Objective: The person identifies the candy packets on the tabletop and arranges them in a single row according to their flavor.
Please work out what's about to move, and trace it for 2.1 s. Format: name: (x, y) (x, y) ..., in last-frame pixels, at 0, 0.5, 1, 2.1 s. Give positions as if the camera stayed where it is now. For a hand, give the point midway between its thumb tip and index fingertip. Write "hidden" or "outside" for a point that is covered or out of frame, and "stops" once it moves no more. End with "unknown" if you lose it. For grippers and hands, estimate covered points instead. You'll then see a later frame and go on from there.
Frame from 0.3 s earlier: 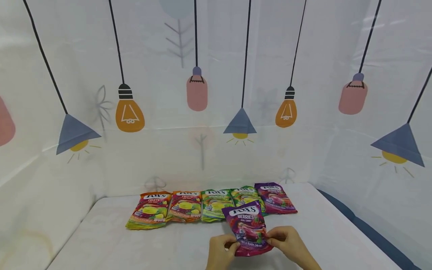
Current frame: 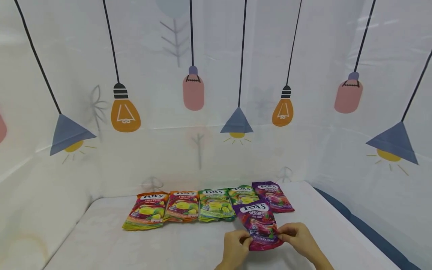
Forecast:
purple Fox's Berries candy packet: (259, 225) (282, 216) (296, 205) (297, 195)
left hand: (255, 242) (280, 229) (292, 213) (301, 219)
right hand: (279, 238) (304, 230) (316, 217) (321, 203)

